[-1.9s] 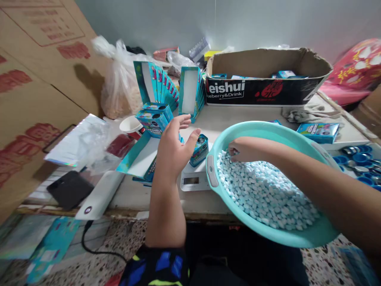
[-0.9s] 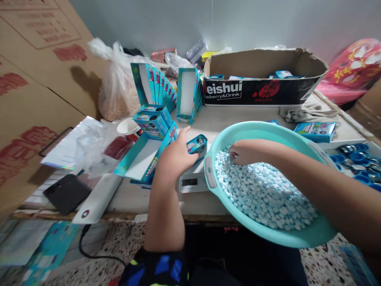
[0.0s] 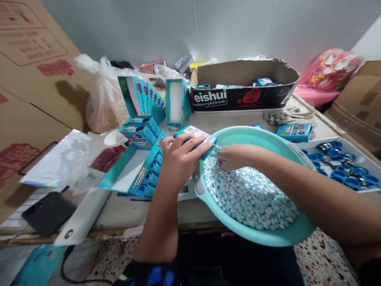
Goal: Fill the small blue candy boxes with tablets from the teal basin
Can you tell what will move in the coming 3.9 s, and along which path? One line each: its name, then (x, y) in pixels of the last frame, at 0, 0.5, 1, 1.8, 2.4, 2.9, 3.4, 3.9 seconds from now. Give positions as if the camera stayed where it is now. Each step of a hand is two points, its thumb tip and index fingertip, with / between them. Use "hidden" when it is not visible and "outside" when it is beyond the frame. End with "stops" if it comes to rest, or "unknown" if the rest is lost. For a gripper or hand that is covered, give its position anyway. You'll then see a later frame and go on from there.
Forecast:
small blue candy box: (198, 140) (194, 143) (191, 146) (183, 153) (180, 159) stops
left hand: (199, 151)/(212, 145) (196, 151)/(210, 144) (193, 151)/(207, 144) (181, 158)/(180, 136) (183, 161)/(184, 148) (165, 139)/(151, 122) (169, 140)/(159, 125) (186, 154)/(177, 136)
right hand: (224, 168)/(224, 169) (223, 167)/(224, 169) (223, 168)/(223, 170) (224, 168)/(225, 169) (216, 175)/(224, 168) (228, 169)/(223, 169) (221, 158)/(219, 160) (217, 155)/(216, 156)

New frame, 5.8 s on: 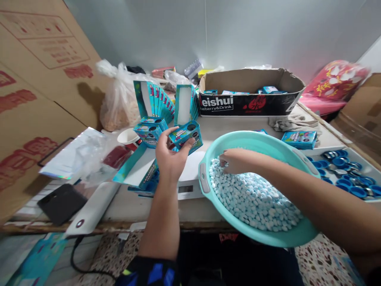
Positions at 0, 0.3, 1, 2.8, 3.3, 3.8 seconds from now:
small blue candy box: (187, 137) (189, 137) (213, 149) (188, 155) (178, 160) (178, 160)
left hand: (195, 138)/(179, 129) (192, 138)/(176, 127) (218, 157)/(211, 138) (200, 157)/(187, 146) (190, 145)/(178, 137) (173, 138)/(172, 137)
right hand: (226, 172)/(225, 172) (228, 170)/(226, 170) (227, 136)/(226, 137) unknown

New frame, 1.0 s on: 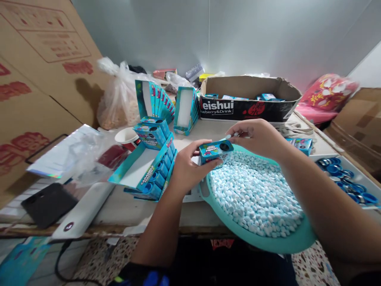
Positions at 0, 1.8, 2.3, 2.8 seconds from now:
small blue candy box: (214, 152) (188, 157) (178, 162) (178, 162)
left hand: (219, 160)/(212, 141) (199, 160)/(187, 149) (190, 148)/(179, 139) (174, 140)/(172, 139)

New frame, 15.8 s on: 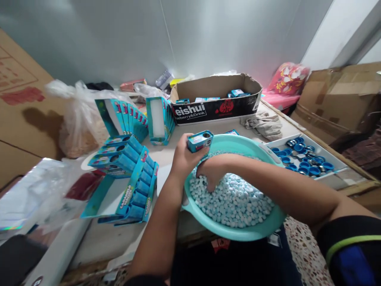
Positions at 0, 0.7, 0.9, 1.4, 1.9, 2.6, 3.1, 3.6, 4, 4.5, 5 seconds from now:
small blue candy box: (199, 144) (205, 153) (204, 151) (203, 151) (201, 150) (201, 150) (202, 151) (201, 150) (203, 158) (202, 151) (205, 153)
handful of blue and white tablets: hidden (215, 131) (212, 132) (209, 135) (204, 140) (206, 140) hidden hidden hidden hidden hidden
left hand: (209, 147)/(197, 137) (211, 156)/(199, 148) (211, 157)/(201, 139) (211, 157)/(205, 145) (210, 153)/(197, 142) (207, 153)/(201, 145) (207, 153)/(204, 145) (206, 153)/(202, 142) (206, 153)/(198, 138) (204, 160)/(203, 145) (206, 163)/(205, 149)
right hand: (210, 190)/(200, 180) (204, 125)/(211, 121) (205, 123)/(212, 123) (205, 120)/(209, 125) (201, 119)/(194, 129) (206, 138)/(197, 135) (203, 140)/(196, 137) (198, 133)/(195, 143) (217, 152)/(215, 149) (217, 205)/(213, 178) (213, 180)/(208, 171)

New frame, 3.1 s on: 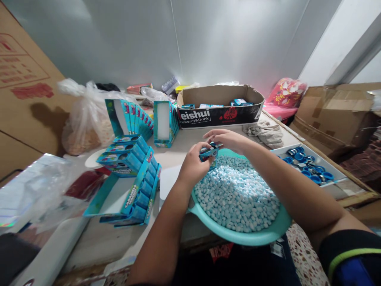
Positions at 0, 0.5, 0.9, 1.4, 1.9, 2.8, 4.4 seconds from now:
small blue candy box: (208, 154) (208, 153) (209, 161) (208, 155) (211, 157) (214, 160) (211, 157)
handful of blue and white tablets: hidden hidden hidden hidden (221, 175) (222, 148) (230, 144)
left hand: (214, 157)/(211, 149) (212, 156)/(209, 146) (212, 156)/(205, 142) (210, 163)/(209, 149) (212, 166)/(211, 152) (215, 168)/(216, 156) (218, 161)/(217, 153)
right hand: (210, 144)/(203, 140) (205, 137)/(202, 146) (221, 156)/(219, 154) (222, 209)/(217, 182) (217, 185)/(212, 175) (217, 135)/(221, 134) (230, 129)/(231, 135)

